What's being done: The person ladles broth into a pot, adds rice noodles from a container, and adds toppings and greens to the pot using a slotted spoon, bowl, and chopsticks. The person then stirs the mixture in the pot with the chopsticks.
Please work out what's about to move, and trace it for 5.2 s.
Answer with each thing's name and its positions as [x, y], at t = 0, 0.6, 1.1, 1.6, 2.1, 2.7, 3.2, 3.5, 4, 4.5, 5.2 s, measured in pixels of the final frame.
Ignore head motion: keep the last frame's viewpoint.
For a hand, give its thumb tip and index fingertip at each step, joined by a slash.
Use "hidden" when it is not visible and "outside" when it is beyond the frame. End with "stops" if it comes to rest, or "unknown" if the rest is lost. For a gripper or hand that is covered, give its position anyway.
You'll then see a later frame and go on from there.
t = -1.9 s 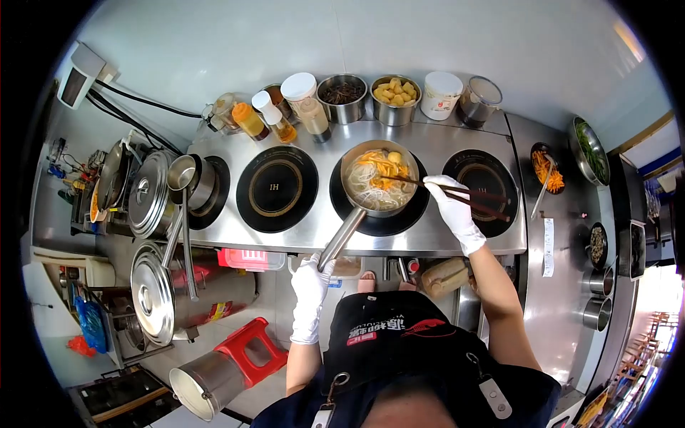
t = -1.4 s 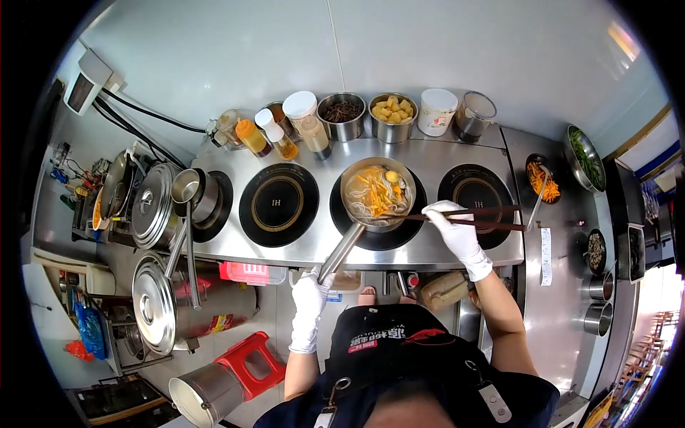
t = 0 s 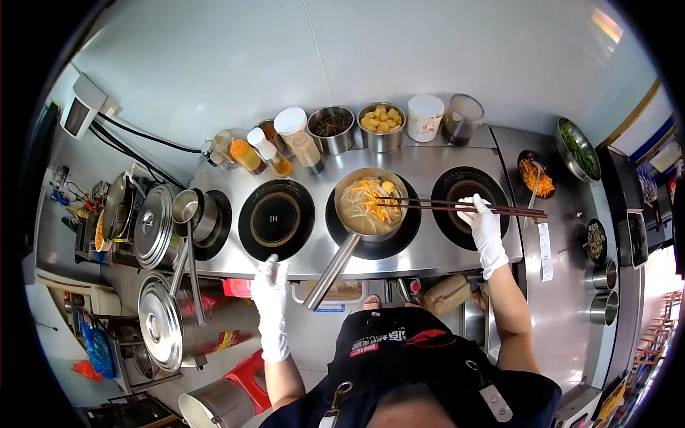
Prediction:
long dark wooden chopsticks: [462, 207] [622, 154] hidden hidden hidden hidden hidden hidden [646, 152] [586, 187] [458, 201]

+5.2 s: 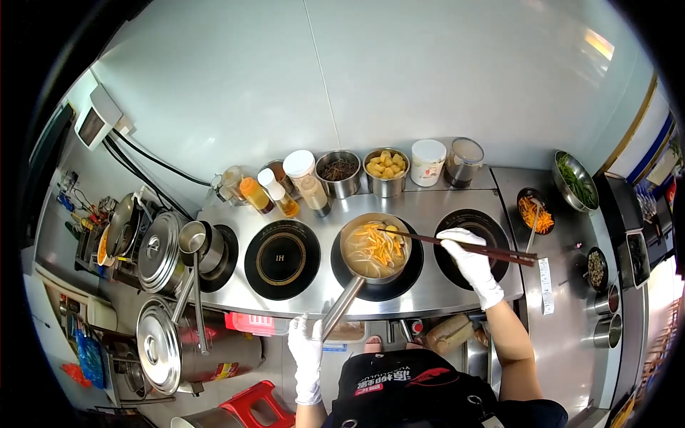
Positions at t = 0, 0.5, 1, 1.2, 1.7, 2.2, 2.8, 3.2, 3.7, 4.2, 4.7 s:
long dark wooden chopsticks: [458, 245] [440, 243] [429, 264] [411, 279] [436, 243] [436, 263] [437, 257] [427, 268] [425, 251] [450, 257] [422, 270]
left hand: [319, 323]/[306, 315] [321, 322]/[308, 314] [336, 326]/[319, 315] stops
right hand: [445, 243]/[443, 238] [424, 242]/[423, 235] [412, 267]/[409, 261] [395, 280]/[392, 274] [420, 242]/[419, 238] [417, 264]/[416, 262] [422, 257]/[421, 252] [412, 267]/[410, 262] [408, 248]/[407, 244] [433, 257]/[431, 253] [403, 269]/[402, 266]

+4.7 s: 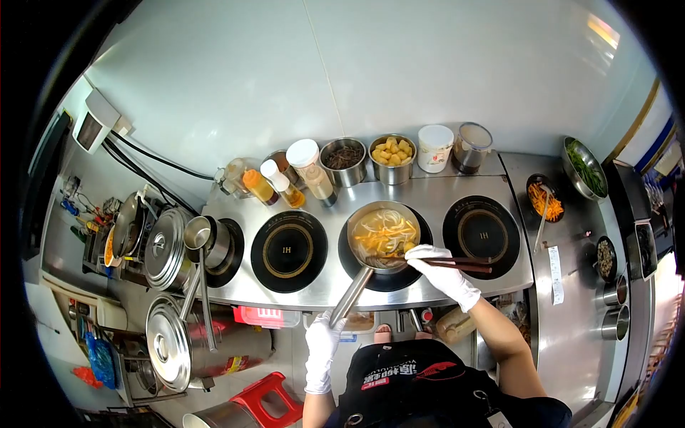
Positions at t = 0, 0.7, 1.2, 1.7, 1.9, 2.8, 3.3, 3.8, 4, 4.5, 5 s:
long dark wooden chopsticks: [432, 261] [435, 241] [442, 267] [427, 272] [428, 253] [426, 262] [455, 244] [436, 259] [433, 268] [458, 261] [471, 267]
right hand: [413, 260]/[411, 257] [417, 243]/[416, 241] [427, 267]/[426, 262] [411, 272]/[409, 266] [413, 252]/[411, 248] [409, 262]/[407, 257] [448, 242]/[447, 238] [426, 258]/[424, 250] [421, 267]/[420, 259] [442, 257]/[441, 248] [460, 263]/[460, 257]

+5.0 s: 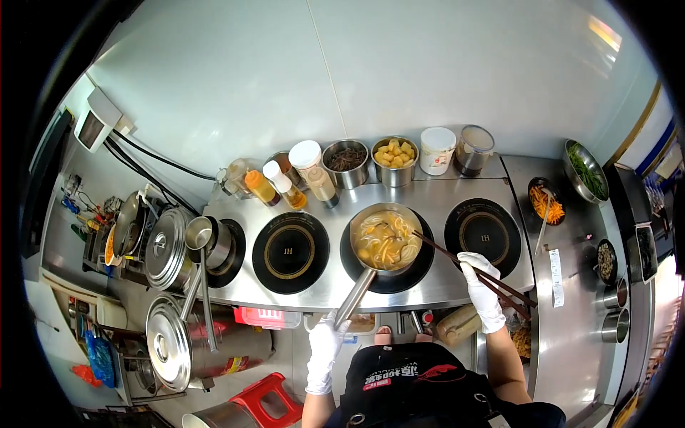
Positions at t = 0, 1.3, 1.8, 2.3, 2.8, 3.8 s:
long dark wooden chopsticks: [473, 270] [477, 273] [476, 273] [414, 262] [460, 248] [477, 237]
right hand: [462, 266]/[462, 260] [469, 267]/[469, 263] [468, 268]/[468, 263] [402, 262]/[399, 253] [439, 249]/[438, 247] [471, 231]/[465, 231]

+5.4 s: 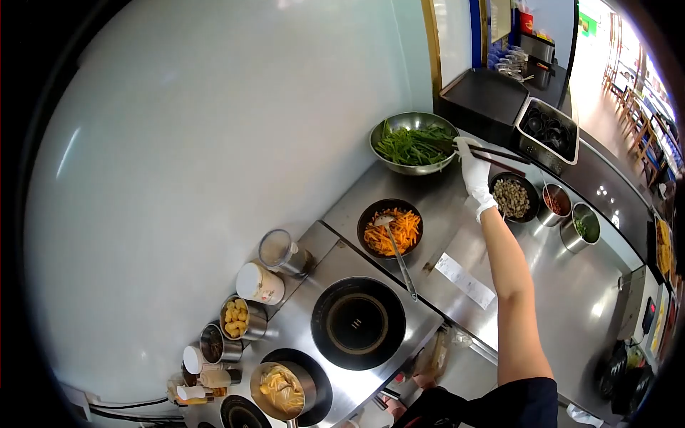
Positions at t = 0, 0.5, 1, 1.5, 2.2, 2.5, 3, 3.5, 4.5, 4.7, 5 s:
long dark wooden chopsticks: hidden hidden [438, 194] [458, 259] [398, 365] [411, 374] [451, 373] [371, 306] [401, 319] [401, 317] [399, 326]
steel bowl of leafy greens: [414, 142] [414, 143] [414, 143] [392, 186] [345, 318] stops
small green stem piece: hidden hidden hidden hidden hidden hidden hidden hidden hidden [291, 306] [261, 325]

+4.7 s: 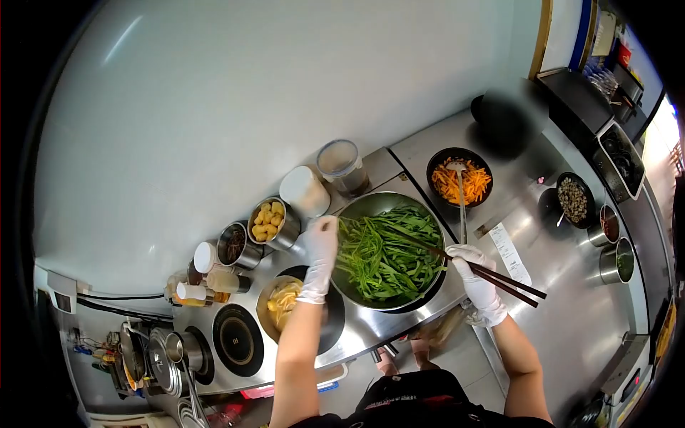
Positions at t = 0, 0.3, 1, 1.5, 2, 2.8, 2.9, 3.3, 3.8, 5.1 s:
long dark wooden chopsticks: [462, 263] [461, 271] [477, 271] [455, 259] [454, 271] [458, 281] [458, 280] [455, 279] [470, 281] [465, 245]
small green stem piece: [336, 221] [295, 235] [308, 241] stops
long green leaf strip: hidden hidden hidden hidden hidden [369, 257] [370, 256] [369, 253] [310, 234] [313, 247]
left hand: [332, 220]/[331, 219] [292, 240]/[289, 233] [367, 250]/[365, 247] [351, 255]/[351, 254] [352, 252]/[354, 251] [370, 256]/[370, 260] [370, 254]/[371, 257] [366, 257]/[364, 257] [283, 221]/[285, 220] [351, 264]/[355, 259]
right hand: [452, 262]/[451, 253] [446, 268]/[445, 259] [459, 266]/[457, 258] [455, 252]/[447, 252] [451, 268]/[447, 266] [455, 276]/[450, 273] [456, 275]/[451, 272] [448, 274]/[444, 271] [460, 276]/[459, 272] [443, 245]/[441, 240]

